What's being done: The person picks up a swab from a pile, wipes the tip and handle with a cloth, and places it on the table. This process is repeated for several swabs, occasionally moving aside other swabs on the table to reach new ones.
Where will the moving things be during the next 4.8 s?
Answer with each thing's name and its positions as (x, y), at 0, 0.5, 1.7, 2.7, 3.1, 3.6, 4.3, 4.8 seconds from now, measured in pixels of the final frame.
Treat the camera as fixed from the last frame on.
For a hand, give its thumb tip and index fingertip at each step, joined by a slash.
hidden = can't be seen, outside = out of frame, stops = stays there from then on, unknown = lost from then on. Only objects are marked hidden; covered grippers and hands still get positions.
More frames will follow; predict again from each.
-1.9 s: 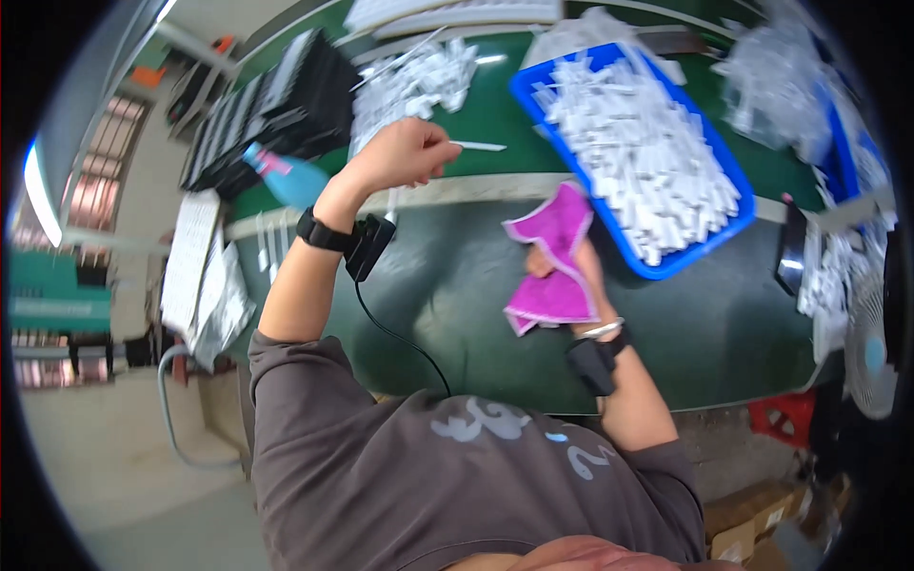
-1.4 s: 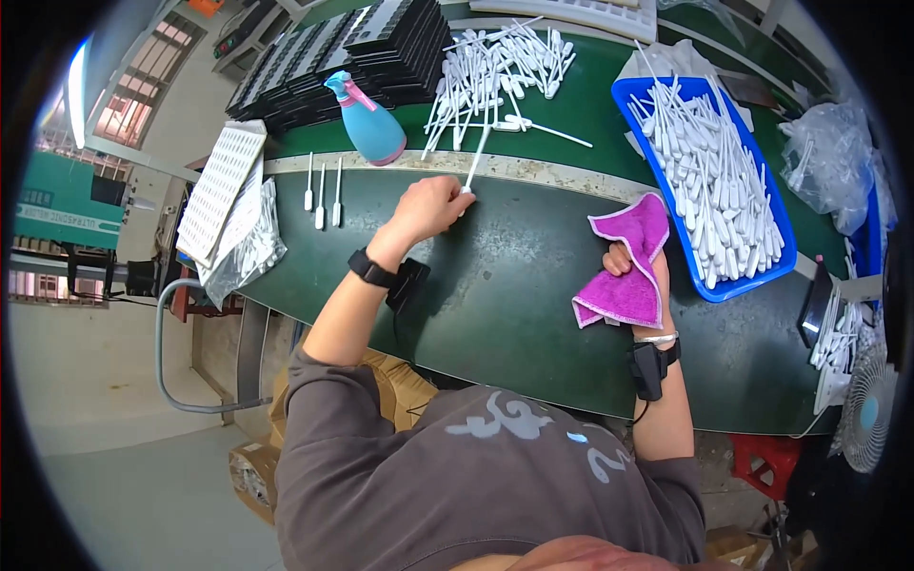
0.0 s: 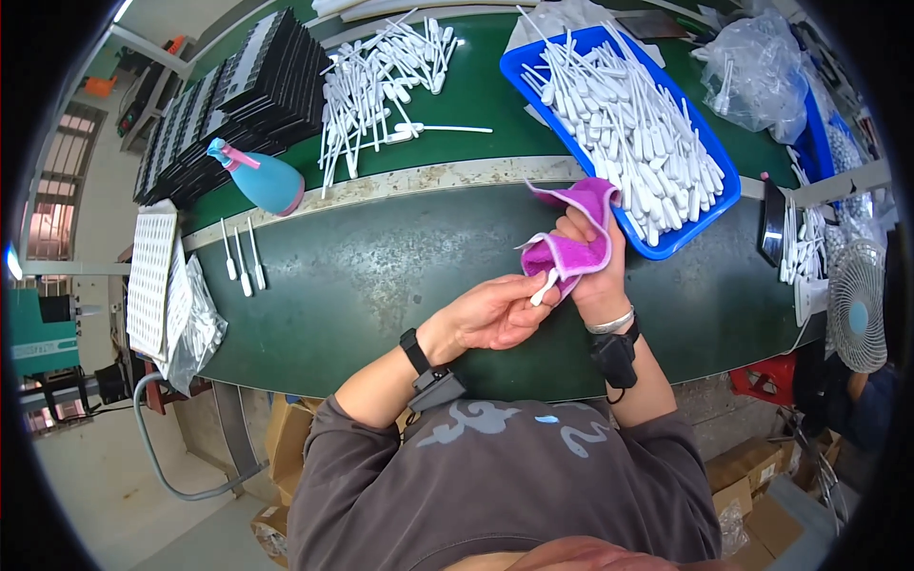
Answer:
magenta cleaning cloth: (574, 240) (531, 250) (530, 237) (532, 251) (543, 248) (547, 246) (523, 242) (527, 235)
white swab: (563, 263) (542, 207) (549, 35) hidden hidden hidden hidden hidden
white swab: (443, 128) (443, 128) hidden (444, 128) (429, 123) (433, 172) (537, 229) (547, 224)
left hand: (542, 272)/(544, 302) (504, 244)/(496, 261) (542, 6)/(557, 23) (425, 132)/(425, 123) (439, 135)/(440, 138) (431, 202)/(448, 193) (522, 272)/(527, 284) (523, 274)/(518, 291)
right hand: (607, 195)/(595, 216) (543, 222)/(518, 227) (537, 218)/(530, 227) (553, 201)/(527, 199) (566, 195)/(542, 199) (570, 195)/(550, 198) (562, 217)/(527, 223) (570, 210)/(539, 225)

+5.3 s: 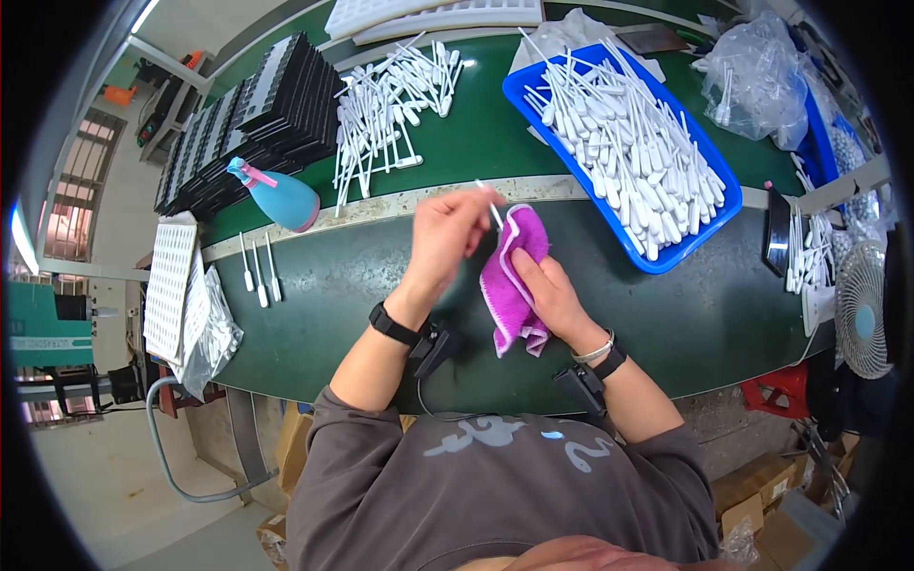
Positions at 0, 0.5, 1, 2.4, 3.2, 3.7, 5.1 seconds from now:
magenta cleaning cloth: (513, 278) (534, 256) (519, 260) (542, 258) (540, 258) (538, 258) (543, 251)
white swab: (498, 221) (536, 165) (561, 57) hidden hidden hidden hidden
white swab: (388, 167) (388, 167) (388, 167) (441, 185) (450, 188) (459, 181) (554, 243)
left hand: (490, 195)/(499, 212) (525, 121)/(531, 140) (577, 27)/(583, 36) (447, 191)/(452, 182) (453, 214)/(440, 187) (449, 217)/(452, 194) (536, 286)/(535, 296)
right hand: (515, 260)/(501, 271) (537, 236)/(533, 249) (525, 244)/(523, 254) (554, 224)/(538, 226) (556, 225)/(540, 224) (553, 229)/(539, 228) (572, 233)/(545, 231)

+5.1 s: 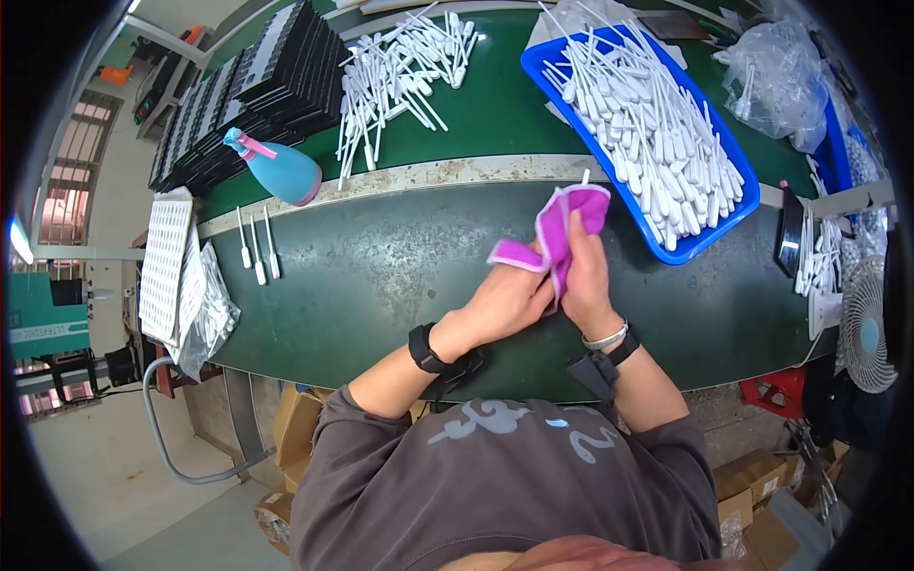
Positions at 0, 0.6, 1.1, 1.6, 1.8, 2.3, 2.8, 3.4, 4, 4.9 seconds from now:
magenta cleaning cloth: (557, 234) (567, 247) (537, 249) (582, 246) (562, 241) (551, 239) (552, 241) (556, 240) (558, 232) (601, 233)
white swab: (568, 226) (576, 216) (509, 190) (568, 51) (582, 21) hidden hidden hidden hidden hidden
white swab: hidden hidden hidden hidden hidden hidden hidden (486, 159) (476, 169) (579, 260)
left hand: (549, 270)/(546, 280) (543, 267)/(529, 287) (486, 143)/(505, 163) (565, 23)/(578, 49) outside/(579, 6) (486, 60)/(481, 63) (400, 112)/(396, 112) (482, 199)/(485, 179) (471, 204)/(478, 188) (558, 274)/(572, 284)
right hand: (588, 217)/(560, 213) (591, 206)/(557, 225) (553, 216)/(527, 224) (589, 204)/(580, 216) (567, 200)/(551, 213) (592, 192)/(557, 185) (588, 197)/(560, 185) (593, 197)/(564, 183) (609, 194)/(577, 177) (623, 200)/(618, 221)

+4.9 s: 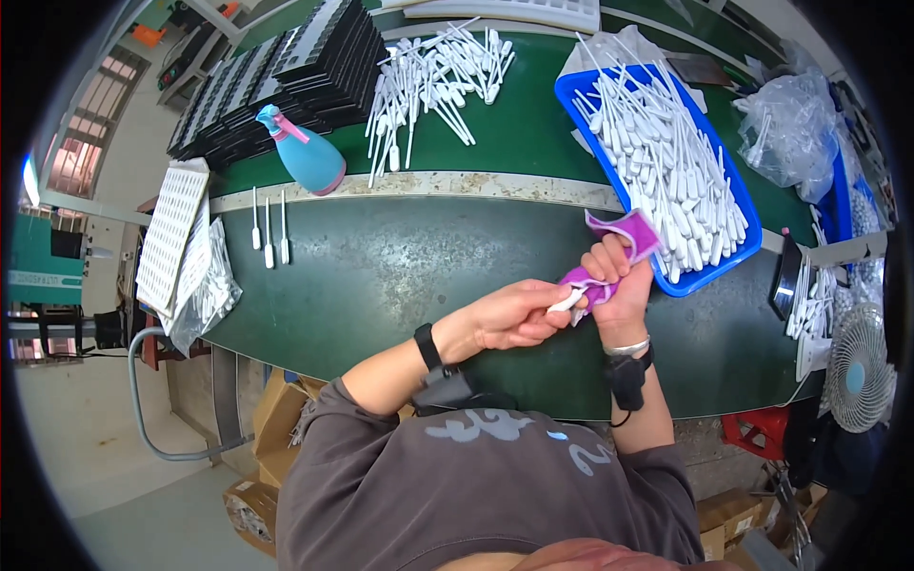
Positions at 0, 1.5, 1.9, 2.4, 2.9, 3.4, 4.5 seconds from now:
magenta cleaning cloth: (611, 260) (565, 270) (575, 250) (578, 288) (571, 319) (557, 331) (565, 321)
white swab: (588, 283) (558, 267) (547, 300) (628, 71) (638, 75) hidden hidden
pile of white swabs: (434, 81) (434, 81) (434, 81) (434, 81) (434, 81) (437, 73) (480, 88)
left hand: (567, 294)/(579, 305) (553, 254)/(558, 250) (558, 281)/(544, 296) (637, 73)/(634, 94) (642, 87)/(635, 93) (430, 99)/(391, 92) (505, 103)/(499, 88)
right hand: (635, 231)/(628, 250) (575, 243)/(563, 266) (582, 237)/(552, 250) (609, 240)/(573, 245) (588, 270)/(554, 279) (568, 282)/(542, 289) (578, 274)/(553, 279)

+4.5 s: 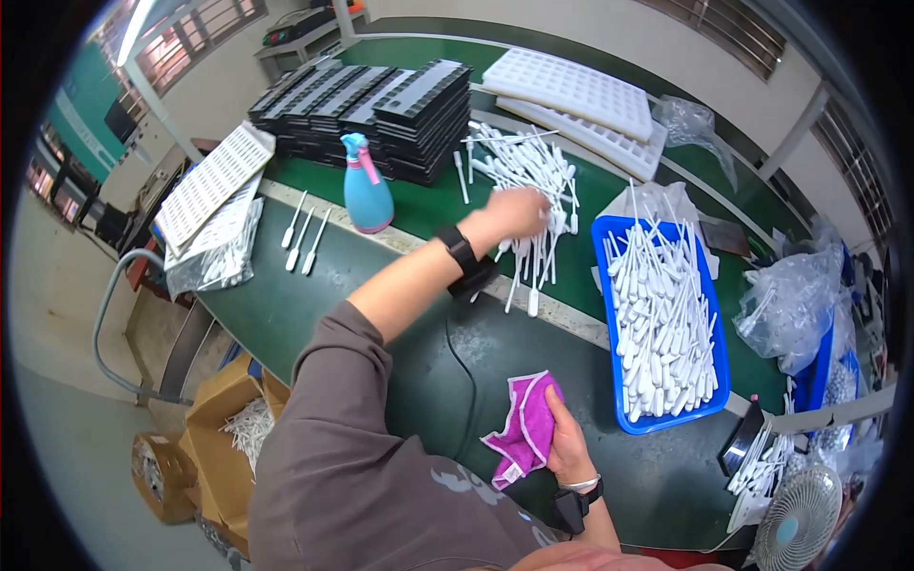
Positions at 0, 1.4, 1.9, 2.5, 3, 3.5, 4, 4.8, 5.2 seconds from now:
magenta cleaning cloth: (524, 425) (518, 424) (519, 427) (535, 418) (568, 424) (594, 429) (590, 390) (535, 388) (583, 402)
white swab: hidden hidden hidden hidden (455, 227) (456, 224) (464, 254) (568, 361) (547, 418)
pile of white swabs: (528, 197) (532, 231) stops
left hand: (544, 219)/(544, 204) (495, 158)/(478, 147) (521, 209)/(526, 192) (499, 201)/(501, 193) (430, 227)/(432, 224) (437, 213)/(442, 206) (449, 263)/(460, 271) (531, 382)/(531, 393) (529, 423)/(513, 445)
right hand: (550, 389)/(527, 387) (541, 392)/(514, 391) (546, 388)/(518, 386) (584, 387)/(557, 375) (627, 391)/(597, 375) (639, 414)/(623, 398) (623, 388)/(609, 360) (563, 379)/(538, 360) (615, 380)/(591, 380)

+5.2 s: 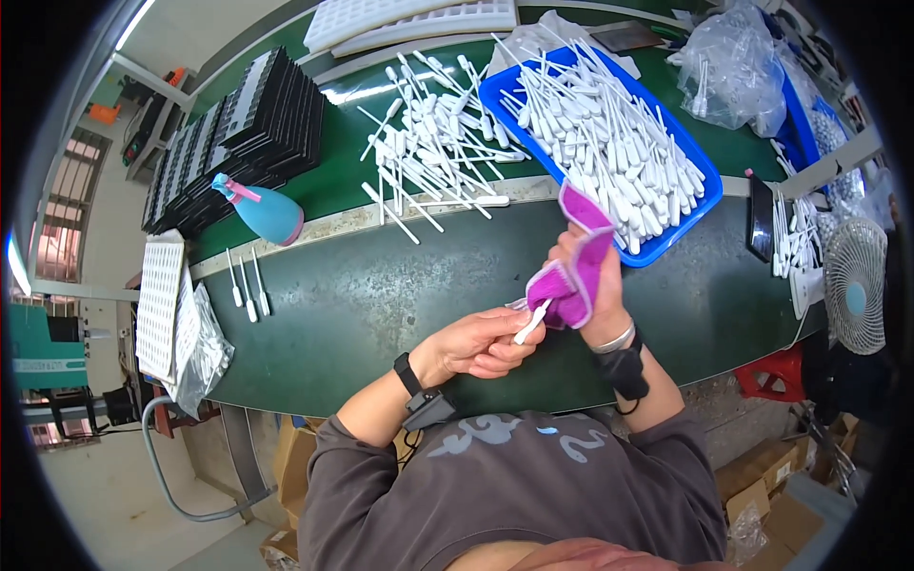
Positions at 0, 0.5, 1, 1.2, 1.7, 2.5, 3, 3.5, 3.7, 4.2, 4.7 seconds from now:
magenta cleaning cloth: (574, 263) (527, 284) (508, 312) (532, 294) (536, 298) (540, 290) (541, 291) (540, 292) (542, 292) (542, 291) (558, 270)
white swab: (548, 297) (529, 261) (448, 253) (512, 283) (486, 80) hidden hidden hidden hidden hidden hidden
white swab: (390, 213) (390, 213) (390, 213) (390, 213) (390, 213) (390, 213) (394, 214) (357, 200) (335, 194) (430, 204) (445, 215)
left hand: (531, 312)/(529, 342) (495, 278)/(497, 292) (424, 237)/(442, 239) (481, 274)/(483, 267) (470, 52)/(479, 60) (356, 187)/(351, 188) (370, 204)/(373, 200) (343, 212)/(343, 200) (351, 206)/(357, 200) (438, 225)/(450, 204) (446, 236)/(460, 215)
right hand: (593, 223)/(568, 236) (539, 247)/(515, 271) (510, 263)/(481, 289) (543, 241)/(516, 255) (518, 266)/(524, 292) (527, 251)/(514, 272) (529, 253)/(514, 271) (530, 254)/(513, 269) (532, 253)/(513, 269) (531, 250)/(513, 265) (556, 231)/(527, 230)

